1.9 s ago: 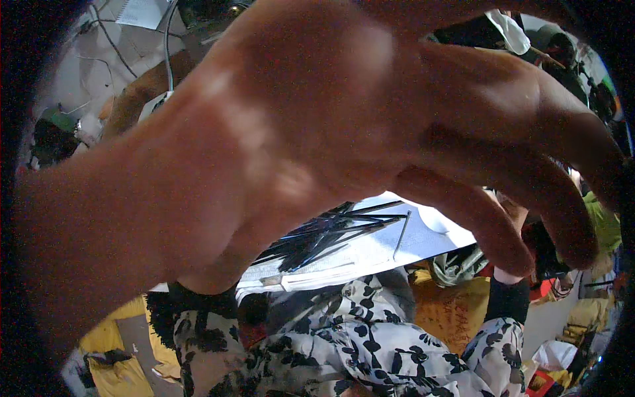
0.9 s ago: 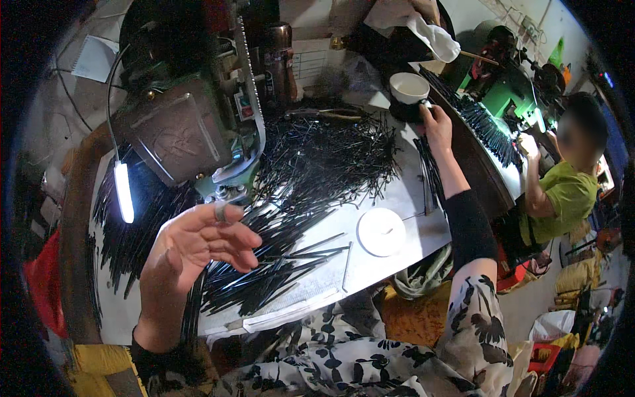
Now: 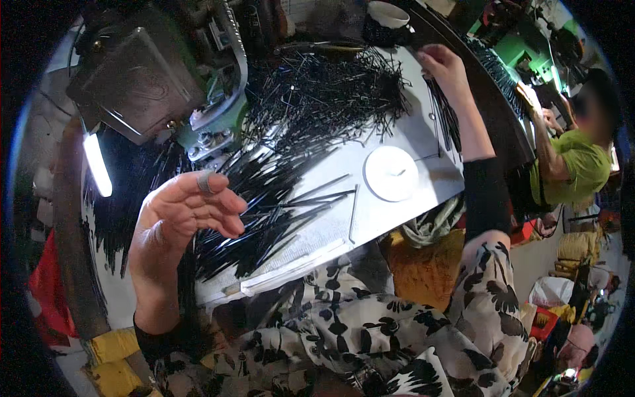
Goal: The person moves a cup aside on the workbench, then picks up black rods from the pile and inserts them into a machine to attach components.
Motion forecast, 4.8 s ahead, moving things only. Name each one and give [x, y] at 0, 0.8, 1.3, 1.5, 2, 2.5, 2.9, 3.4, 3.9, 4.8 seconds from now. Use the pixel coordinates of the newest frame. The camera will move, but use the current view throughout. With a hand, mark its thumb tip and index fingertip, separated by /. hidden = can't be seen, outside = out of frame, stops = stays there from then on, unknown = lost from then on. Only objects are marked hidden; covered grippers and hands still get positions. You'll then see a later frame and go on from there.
white round cup lid: [391, 174] [401, 154] [394, 20] [387, 18] [391, 18] [385, 16] stops
short black wire link: [438, 136] [438, 136] [438, 136] [438, 136] [438, 136] hidden hidden hidden hidden [463, 153]
left hand: [155, 218]/[221, 180] [192, 237]/[238, 192] [197, 226]/[241, 189] [197, 218]/[238, 191] [185, 235]/[230, 204] [220, 241]/[235, 212] [217, 252]/[226, 222] [217, 183]/[212, 171] [227, 168]/[219, 161] [215, 178]/[211, 165]
right hand: [417, 56]/[419, 51] [416, 149]/[412, 140] [408, 13]/[413, 14] [397, 9]/[404, 7] [396, 8]/[403, 4] [359, 47]/[358, 48] [303, 67]/[309, 60] [315, 34]/[315, 33] [292, 107]/[286, 102] [456, 121]/[458, 120]

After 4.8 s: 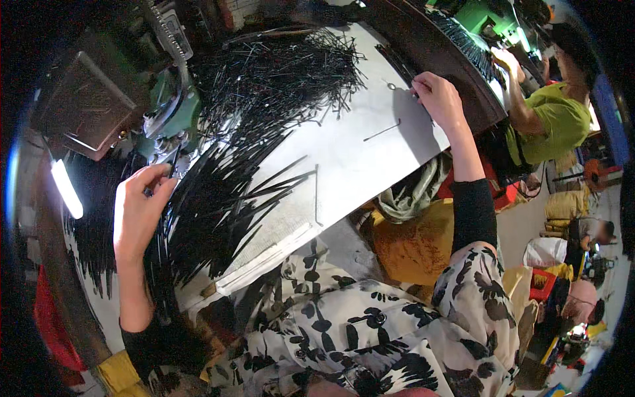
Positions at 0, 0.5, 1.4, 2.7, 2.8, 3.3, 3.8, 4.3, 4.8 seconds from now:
short black wire link: [432, 118] [348, 128] [182, 161] [171, 139] [172, 139] [170, 136] [177, 137] [195, 102] hidden
black channel rod: [174, 165] [174, 174] [152, 173] [150, 158] [151, 158] [149, 157] [153, 156] [160, 142] [208, 152]
left hand: [171, 183]/[166, 171] [173, 191]/[168, 178] [159, 174]/[166, 188] [155, 163]/[160, 171] [153, 163]/[160, 171] [151, 161]/[158, 168] [154, 162]/[163, 167] [154, 158]/[165, 163] [126, 180]/[123, 173]
right hand: [419, 85]/[421, 84] [364, 131]/[363, 123] [192, 158]/[192, 156] [185, 142]/[185, 141] [186, 141]/[184, 141] [185, 138]/[185, 139] [186, 140]/[188, 137] [203, 100]/[196, 101] [203, 94]/[195, 103]

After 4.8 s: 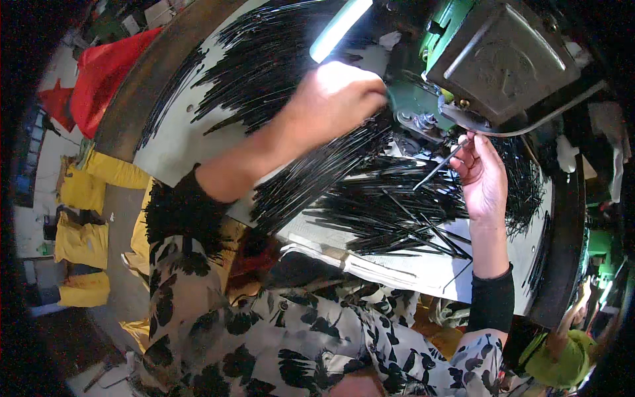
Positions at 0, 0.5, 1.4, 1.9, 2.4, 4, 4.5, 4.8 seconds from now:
black channel rod: [440, 166] [448, 183] [432, 195] [430, 195] [428, 200] [452, 173] stops
black channel rod: hidden hidden [405, 118] [408, 120] [407, 122] [418, 111] stops
left hand: [380, 100]/[378, 90] [353, 94]/[348, 80] [395, 130]/[391, 120] [400, 134]/[397, 122] [399, 134]/[393, 125] [411, 108]/[404, 112] [411, 103]/[406, 108] [411, 106]/[403, 113]
right hand: [483, 139]/[470, 133] [474, 139]/[459, 134] [430, 150]/[416, 145] [430, 150]/[416, 144] [430, 148]/[416, 144] [473, 132]/[459, 126] stops

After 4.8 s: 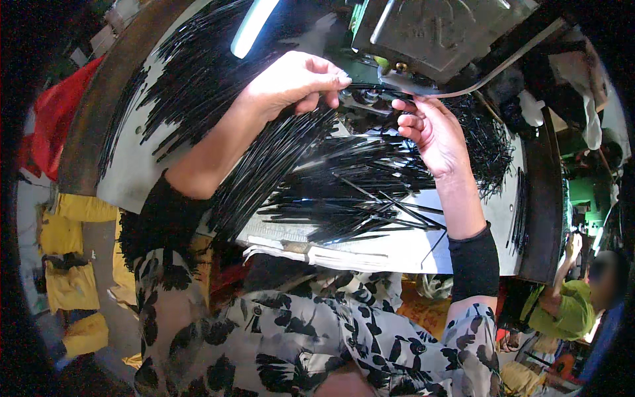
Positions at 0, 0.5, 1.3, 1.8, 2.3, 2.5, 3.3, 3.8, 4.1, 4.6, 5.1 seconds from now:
black channel rod: [408, 143] [402, 151] [391, 165] [381, 175] [385, 172] [379, 169] [377, 170] [379, 170] [382, 171] [375, 166] [372, 166]
black channel rod: [359, 86] [367, 112] [378, 136] [378, 152] [382, 145] [381, 142] [383, 143] [385, 153] [399, 165] stops
long thin black rod: hidden hidden hidden [330, 112] [328, 122] [311, 147] [318, 134] [317, 138] [328, 147] [340, 163] [342, 163]
left hand: [349, 81]/[343, 90] [356, 105]/[351, 110] [305, 107]/[294, 96] [354, 97]/[353, 94] [366, 95]/[364, 94] [370, 91]/[367, 90] [367, 90]/[362, 98] [370, 90]/[366, 100] [370, 90]/[365, 101] [374, 91]/[368, 105] [375, 93]/[365, 111]
right hand: [420, 99]/[408, 93] [392, 126]/[395, 116] [381, 150]/[372, 136] [374, 157]/[365, 141] [377, 153]/[368, 136] [378, 149]/[369, 133] [377, 146]/[370, 131] [380, 140]/[373, 133] [381, 132]/[377, 126] [379, 124]/[373, 119] [375, 123]/[370, 120]

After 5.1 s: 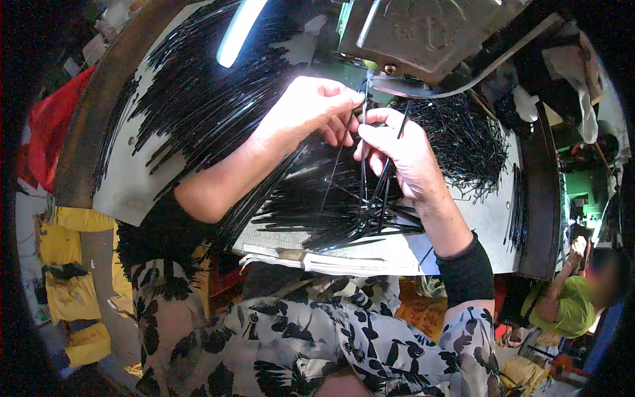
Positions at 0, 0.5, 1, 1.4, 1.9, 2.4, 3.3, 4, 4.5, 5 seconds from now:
black channel rod: [364, 169] [365, 170] [362, 169] [396, 176] [489, 203] hidden hidden hidden hidden hidden
black channel rod: [389, 164] [391, 164] [388, 163] [401, 181] [492, 197] hidden hidden hidden hidden hidden
long thin black rod: [334, 167] [327, 170] [324, 172] [374, 176] [488, 235] hidden hidden hidden hidden hidden
short black wire link: hidden hidden hidden hidden hidden hidden [432, 122] [361, 124] [368, 100] [363, 99]
black channel rod: hidden hidden hidden hidden hidden hidden [355, 128] [352, 112] [355, 96] [347, 100]
left hand: [365, 96]/[356, 114] [367, 95]/[353, 115] [365, 95]/[350, 116] [373, 98]/[356, 114] [350, 130]/[346, 121] [350, 147]/[345, 138] [347, 138]/[343, 122] [348, 121]/[341, 110] [351, 108]/[342, 92] [355, 104]/[349, 104]
right hand: [366, 126]/[361, 124] [369, 124]/[360, 126] [367, 120]/[355, 124] [377, 124]/[372, 138] [489, 172]/[476, 165] [481, 164]/[486, 152] [432, 122]/[439, 118] [377, 130]/[370, 128] [377, 114]/[370, 113] [380, 110]/[372, 107]

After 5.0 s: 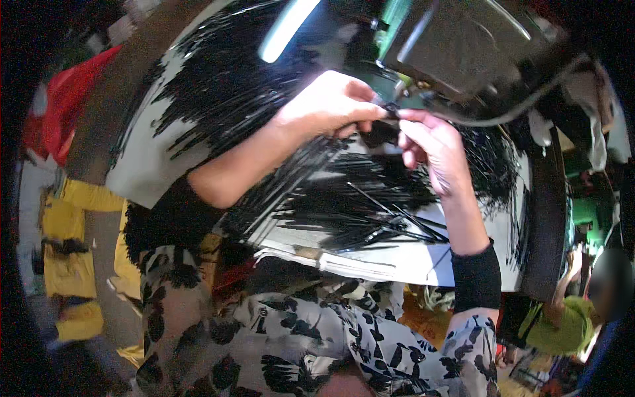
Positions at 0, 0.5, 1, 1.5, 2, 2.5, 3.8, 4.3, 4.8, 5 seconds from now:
black channel rod: [383, 110] [410, 140] [431, 158] [399, 178] [405, 175] [408, 176] [404, 183] [412, 186] hidden hidden
black channel rod: hidden hidden hidden [361, 105] [372, 107] [376, 107] [376, 111] [378, 112] [390, 127] [392, 129]
left hand: [391, 115]/[383, 114] [396, 140]/[386, 131] [291, 90]/[284, 82] [348, 114]/[347, 101] [358, 117]/[354, 108] [365, 120]/[360, 113] [368, 123]/[364, 123] [368, 123]/[366, 125] [376, 146]/[372, 138] [376, 144]/[373, 141]
right hand: [412, 124]/[404, 119] [446, 123]/[437, 119] [447, 121]/[434, 117] [398, 143]/[389, 132] [403, 137]/[395, 126] [403, 137]/[396, 127] [397, 138]/[390, 126] [400, 137]/[387, 130] [387, 154]/[379, 157] [410, 138]/[398, 132]

